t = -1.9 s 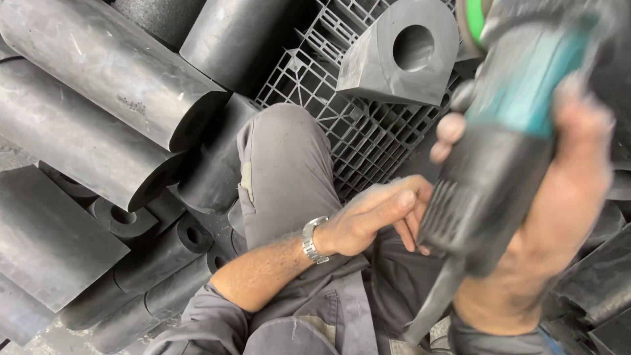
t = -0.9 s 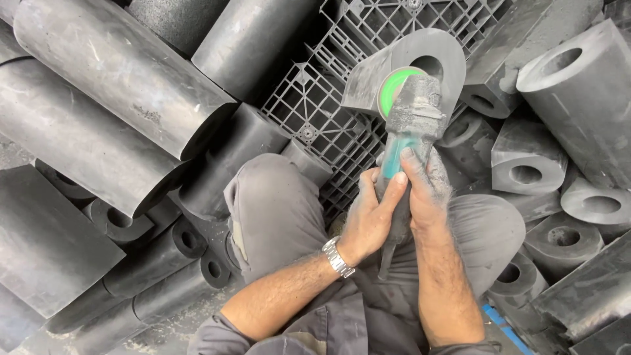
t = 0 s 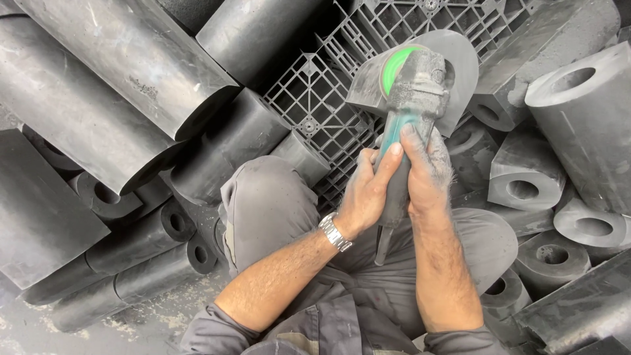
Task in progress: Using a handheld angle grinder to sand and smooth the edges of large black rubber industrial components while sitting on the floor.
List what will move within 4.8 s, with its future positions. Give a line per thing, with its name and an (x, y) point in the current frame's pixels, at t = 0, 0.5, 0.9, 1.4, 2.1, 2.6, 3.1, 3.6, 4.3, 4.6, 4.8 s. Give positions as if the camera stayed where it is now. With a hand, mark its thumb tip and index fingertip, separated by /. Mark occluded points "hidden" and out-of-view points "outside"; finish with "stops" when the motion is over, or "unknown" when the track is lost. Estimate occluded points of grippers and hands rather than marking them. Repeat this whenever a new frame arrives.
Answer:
teal angle grinder with green disc: (408, 133) (410, 139) (419, 147) (415, 138) (422, 167) (421, 169) (418, 156) (421, 157) (442, 179) (432, 176) (448, 184)
left hand: (393, 153)/(385, 163) (394, 157)/(385, 166) (407, 164)/(394, 170) (408, 158)/(396, 165) (410, 184)/(396, 190) (408, 188)/(397, 197) (405, 178)/(395, 188) (408, 178)/(397, 187) (427, 194)/(408, 194) (421, 197)/(408, 201) (437, 201)/(416, 205)
right hand: (410, 132)/(403, 122) (410, 136)/(404, 126) (424, 140)/(415, 133) (422, 137)/(414, 127) (425, 164)/(420, 152) (423, 171)/(417, 159) (420, 159)/(413, 148) (423, 159)/(418, 148) (445, 178)/(437, 166) (435, 180)/(430, 168) (451, 188)/(444, 175)

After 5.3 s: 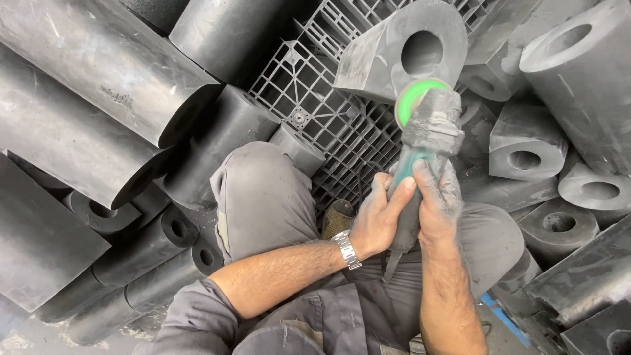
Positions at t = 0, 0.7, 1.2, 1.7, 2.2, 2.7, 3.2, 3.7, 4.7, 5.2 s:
teal angle grinder with green disc: (419, 164) (407, 153) (402, 151) (398, 139) (397, 108) (398, 111) (400, 117) (396, 116) (401, 139) (399, 133)
left hand: (409, 183)/(399, 189) (390, 174)/(387, 180) (391, 176)/(388, 177) (387, 162)/(382, 165) (386, 139)/(381, 149) (384, 132)/(381, 143) (390, 138)/(385, 148) (386, 143)/(381, 153) (384, 157)/(380, 162) (387, 156)/(383, 163)
right hand: (423, 165)/(419, 152) (401, 155)/(402, 138) (402, 155)/(399, 139) (399, 141)/(395, 129) (401, 114)/(395, 108) (398, 107)/(392, 96) (404, 111)/(395, 103) (401, 120)/(396, 111) (398, 135)/(397, 120) (401, 135)/(396, 123)

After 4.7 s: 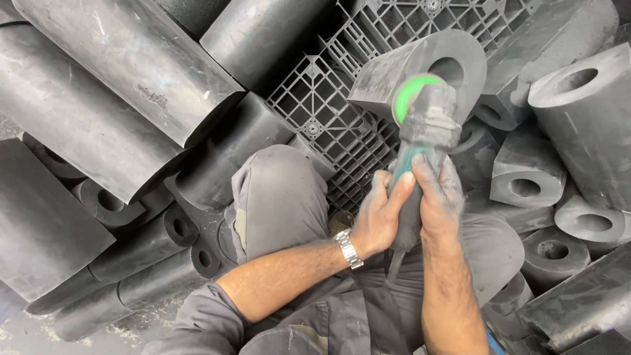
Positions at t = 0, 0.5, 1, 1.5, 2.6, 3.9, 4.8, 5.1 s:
teal angle grinder with green disc: (419, 160) (417, 154) (413, 131) (417, 127) (439, 123) (429, 147) (424, 160) (418, 152)
left hand: (404, 175)/(395, 179) (406, 174)/(397, 180) (401, 156)/(394, 164) (405, 146)/(396, 157) (426, 132)/(412, 140) (417, 168)/(403, 174) (410, 180)/(401, 184) (407, 178)/(400, 186)
right hand: (418, 156)/(415, 141) (421, 156)/(414, 144) (416, 136)/(412, 127) (419, 125)/(412, 117) (443, 114)/(429, 106) (434, 147)/(422, 140) (423, 163)/(420, 151) (420, 157)/(417, 145)

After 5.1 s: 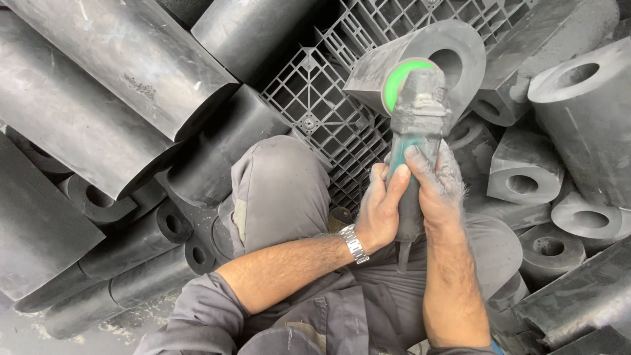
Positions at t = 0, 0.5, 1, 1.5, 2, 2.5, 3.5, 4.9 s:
teal angle grinder with green disc: (415, 146) (415, 152) (410, 147) (408, 138) (419, 137) (417, 121) (430, 105) (438, 99)
left hand: (404, 173)/(396, 181) (401, 173)/(396, 178) (402, 170)/(393, 174) (396, 161)/(390, 171) (407, 156)/(396, 167) (405, 144)/(397, 156) (417, 120)/(409, 131) (435, 121)/(421, 126)
right hand: (417, 152)/(414, 139) (413, 152)/(409, 140) (414, 150)/(409, 139) (410, 141)/(406, 130) (423, 135)/(414, 126) (422, 120)/(414, 113) (436, 97)/(424, 87) (446, 91)/(434, 88)

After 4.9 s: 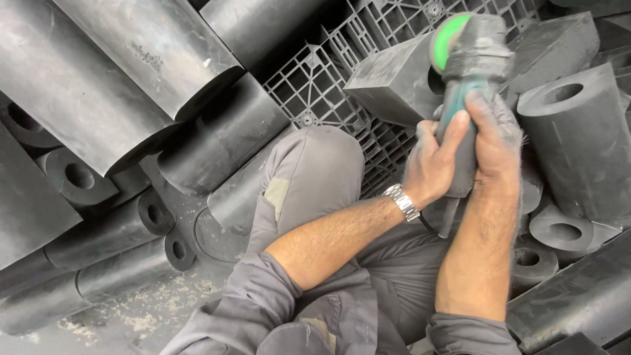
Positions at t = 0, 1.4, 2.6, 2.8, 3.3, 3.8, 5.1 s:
teal angle grinder with green disc: (465, 101) (446, 155) (446, 128) (449, 142) (447, 150) (440, 138) (442, 133)
left hand: (464, 119)/(440, 128) (440, 173)/(425, 178) (438, 149)/(426, 160) (444, 160)/(424, 169) (442, 171)/(426, 176) (431, 161)/(422, 169) (432, 151)/(422, 161)
right hand: (478, 92)/(463, 90) (452, 152)/(441, 145) (449, 127)/(441, 122) (457, 140)/(446, 135) (454, 150)/(448, 141) (445, 140)/(438, 129) (442, 134)/(435, 128)

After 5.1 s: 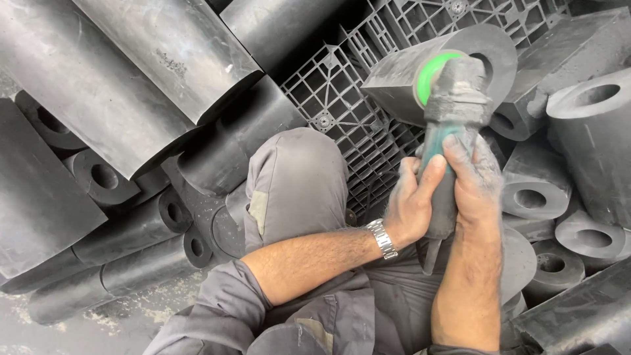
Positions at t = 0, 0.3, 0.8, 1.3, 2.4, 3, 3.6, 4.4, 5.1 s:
teal angle grinder with green disc: (449, 140) (519, 191) (521, 222) (542, 238) (460, 185) (486, 134) (464, 128) (451, 141) (463, 121)
black D-shaped rubber block with bore: (441, 75) (441, 75) (456, 93) (479, 98) (425, 86) stops
left hand: (435, 160)/(428, 168) (488, 203)/(462, 199) (458, 205)/(471, 156) (431, 140)/(453, 82) (455, 202)/(425, 190) (483, 153)/(443, 146) (465, 153)/(442, 149) (450, 166)/(434, 160) (468, 145)/(436, 140)
right hand: (447, 142)/(441, 134) (527, 198)/(508, 180) (543, 235)/(509, 206) (566, 258)/(533, 225) (467, 182)/(458, 171) (503, 127)/(487, 118) (478, 122)/(467, 111) (453, 139)/(448, 128) (475, 107)/(460, 105)

